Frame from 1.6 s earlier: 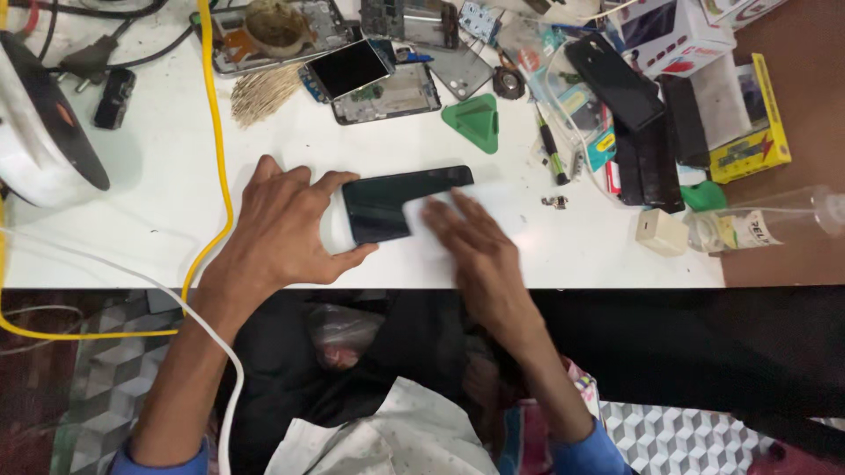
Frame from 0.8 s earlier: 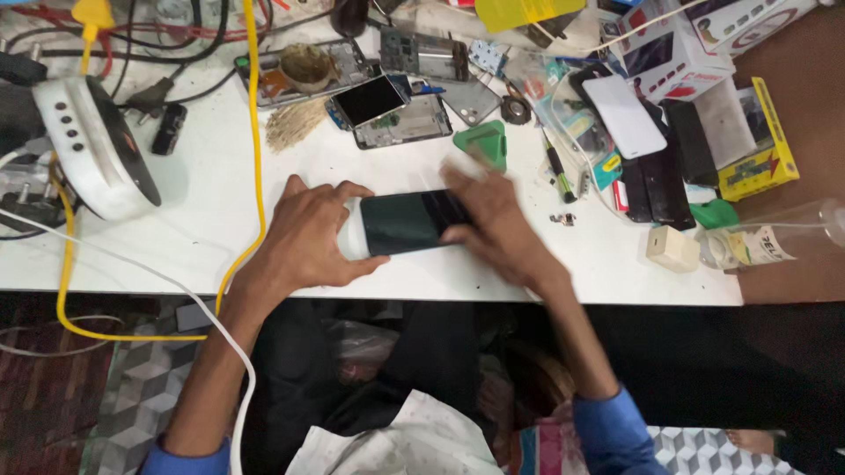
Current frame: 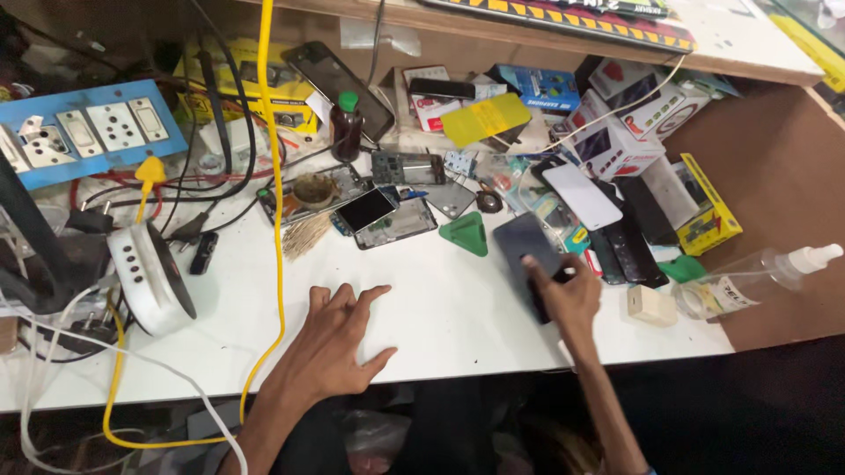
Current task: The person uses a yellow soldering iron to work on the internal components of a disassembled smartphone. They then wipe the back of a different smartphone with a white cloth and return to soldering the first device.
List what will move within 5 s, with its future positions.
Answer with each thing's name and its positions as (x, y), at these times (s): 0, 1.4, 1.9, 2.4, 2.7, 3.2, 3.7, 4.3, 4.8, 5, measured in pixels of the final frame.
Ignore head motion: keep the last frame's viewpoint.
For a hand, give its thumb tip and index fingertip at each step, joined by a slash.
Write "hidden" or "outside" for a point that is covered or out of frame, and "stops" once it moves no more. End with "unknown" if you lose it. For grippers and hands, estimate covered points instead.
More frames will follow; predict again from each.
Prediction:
black smartphone with teal edge: (533, 264) (534, 227) stops
yellow soldering iron: hidden hidden hidden (773, 318) (595, 216) (524, 232) (453, 216) (383, 196) (365, 202) (367, 198)
disassembled phone frame with silver interior: (396, 223) (396, 223) (396, 223) (396, 223) (392, 228) (393, 278) (389, 301) stops
left hand: (389, 357)/(385, 286) (397, 349)/(380, 308) (395, 351)/(376, 313) (402, 328)/(390, 289) (413, 273)/(397, 242) (397, 322)/(392, 291) (387, 335)/(364, 284) (391, 336)/(367, 289) stops

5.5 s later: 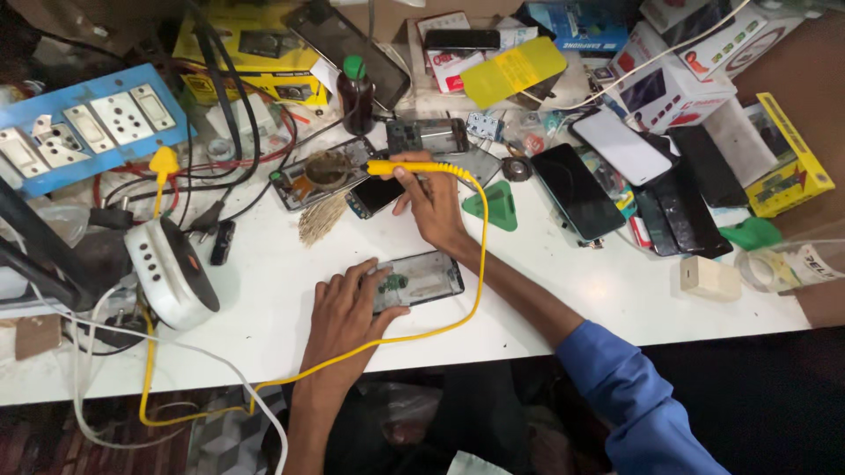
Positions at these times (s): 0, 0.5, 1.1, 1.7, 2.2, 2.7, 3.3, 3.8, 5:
yellow soldering iron: (380, 168) (490, 160) (542, 256) (543, 258) (542, 260) (538, 264) (540, 269) (532, 274) (519, 275)
disassembled phone frame with silver interior: (413, 281) (406, 279) (403, 262) (409, 268) (415, 264) (416, 277) (415, 272) (412, 272) (407, 273)
small green circuit board: (395, 282) (395, 282) (391, 267) (393, 274) (410, 264) (410, 264) (412, 271) stops
left hand: (406, 311)/(383, 268) (401, 309)/(376, 266) (397, 307)/(388, 263) (382, 285)/(380, 275) (410, 278)/(399, 252) (424, 314)/(396, 257) (419, 310)/(405, 270) (417, 310)/(409, 269) (410, 308)/(410, 284)
right hand: (400, 170)/(393, 161) (527, 154)/(506, 160) (587, 263)/(552, 252) (588, 259)/(547, 254) (588, 258)/(548, 258) (559, 267)/(544, 257) (568, 262)/(549, 266) (557, 264)/(540, 271) (538, 260)/(524, 269)

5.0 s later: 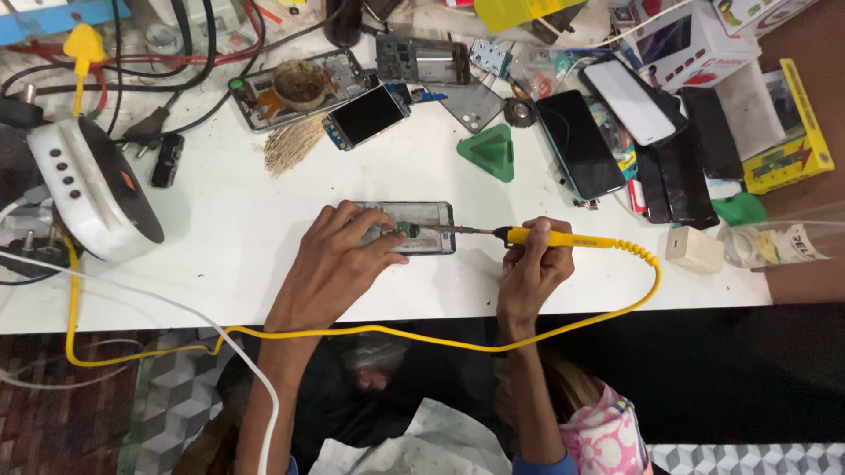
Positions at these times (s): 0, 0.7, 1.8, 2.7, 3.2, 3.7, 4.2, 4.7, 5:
yellow soldering iron: (520, 236) (487, 213) (482, 189) (455, 104) (380, 94) (373, 101) (393, 92) (578, 211) (542, 244)
left hand: (399, 265)/(400, 238) (393, 264)/(392, 240) (384, 266)/(388, 245) (404, 268)/(396, 242) (391, 256)/(399, 240) (386, 258)/(397, 240) (393, 260)/(400, 240) (391, 254)/(398, 235) (375, 255)/(398, 234)
right hand: (545, 222)/(525, 230) (469, 195)/(471, 212) (463, 177)/(465, 181) (462, 116)/(469, 101) (391, 111)/(384, 90) (381, 112)/(371, 92) (408, 99)/(400, 81) (596, 228)/(590, 206) (547, 261)/(563, 248)

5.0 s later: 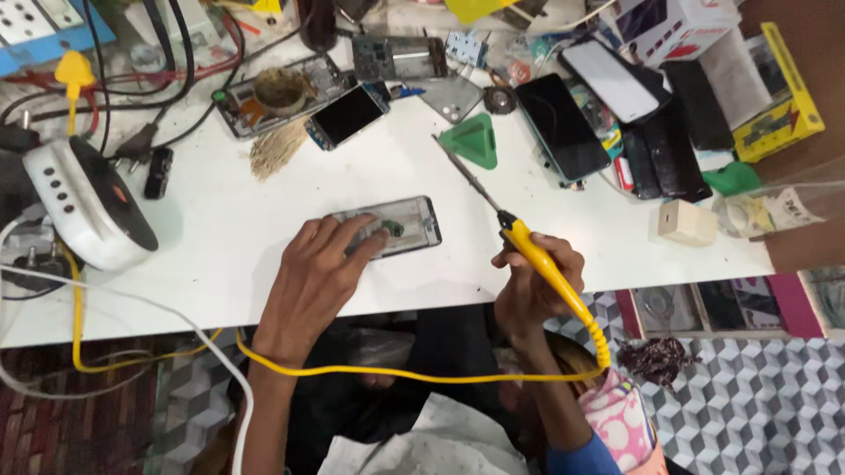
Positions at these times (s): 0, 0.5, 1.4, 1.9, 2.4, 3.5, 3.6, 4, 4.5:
yellow soldering iron: (519, 235) (515, 242) (503, 252) (503, 249) (498, 242) (458, 178) (460, 179) (473, 203) (472, 216)
right hand: (525, 252)/(542, 238) (548, 235)/(534, 241) (534, 236)/(517, 244) (534, 236)/(516, 244) (529, 223)/(509, 236) (443, 172)/(454, 176) (448, 169)/(458, 179) (465, 179)/(470, 204) (474, 190)/(473, 215)

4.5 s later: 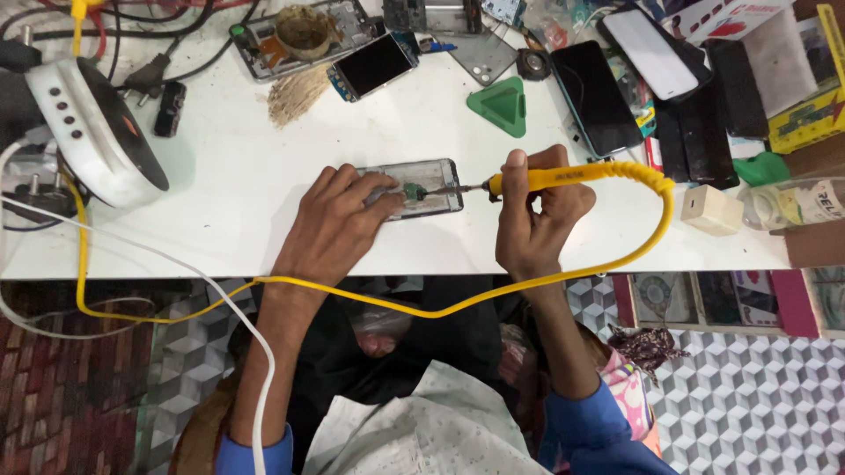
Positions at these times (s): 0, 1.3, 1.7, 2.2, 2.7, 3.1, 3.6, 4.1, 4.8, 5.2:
black smartphone with teal edge: (595, 99) (595, 99) (595, 99) (595, 99) (595, 99) (595, 99) (599, 73) (606, 75) (617, 90) (617, 90)
yellow soldering iron: (507, 182) (544, 206) (600, 207) (540, 225) (574, 230) (711, 277) (740, 258) (752, 251) (812, 207) outside
disassembled phone frame with silver interior: (407, 189) (396, 193) (396, 193) (410, 189) (435, 175) (420, 175) stops
small green circuit board: (413, 191) (428, 180) stops
left hand: (380, 213)/(398, 200) (256, 127)/(215, 101) (292, 153)/(279, 142) (407, 229)/(371, 151) (445, 199)/(417, 132) (563, 163)/(591, 141) (580, 131)/(612, 99) (582, 140)/(623, 107) (604, 263)/(603, 250) (588, 287)/(585, 293)
right hand: (513, 154)/(507, 181) (548, 214)/(558, 206) (591, 226)/(606, 213) (525, 245)/(547, 230) (570, 257)/(590, 244) (706, 273)/(663, 260) (758, 242)/(700, 246) (775, 275)/(769, 252) (829, 250)/(821, 214) outside

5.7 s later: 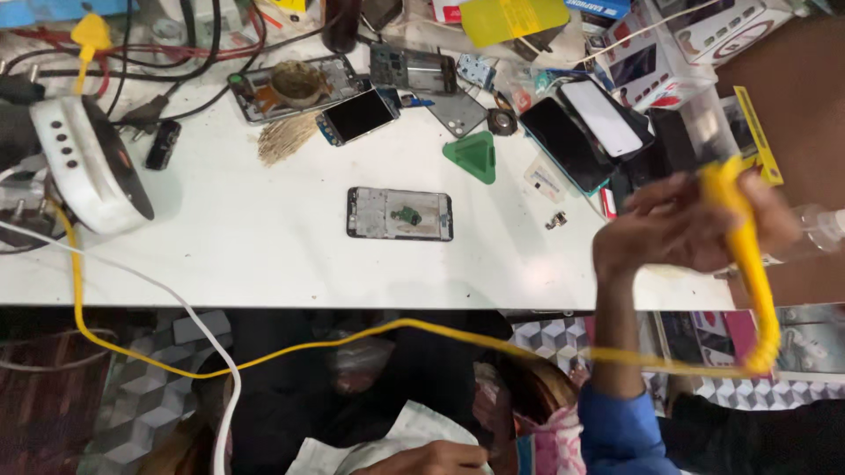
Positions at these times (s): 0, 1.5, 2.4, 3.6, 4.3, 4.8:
yellow soldering iron: (723, 187) (530, 255) (528, 241) (518, 200) (508, 199) (506, 199)
right hand: (732, 203)/(756, 174) (561, 262)/(545, 251) (562, 239)/(545, 235) (555, 186)/(532, 196) (542, 183)/(522, 194) (539, 182)/(520, 195)

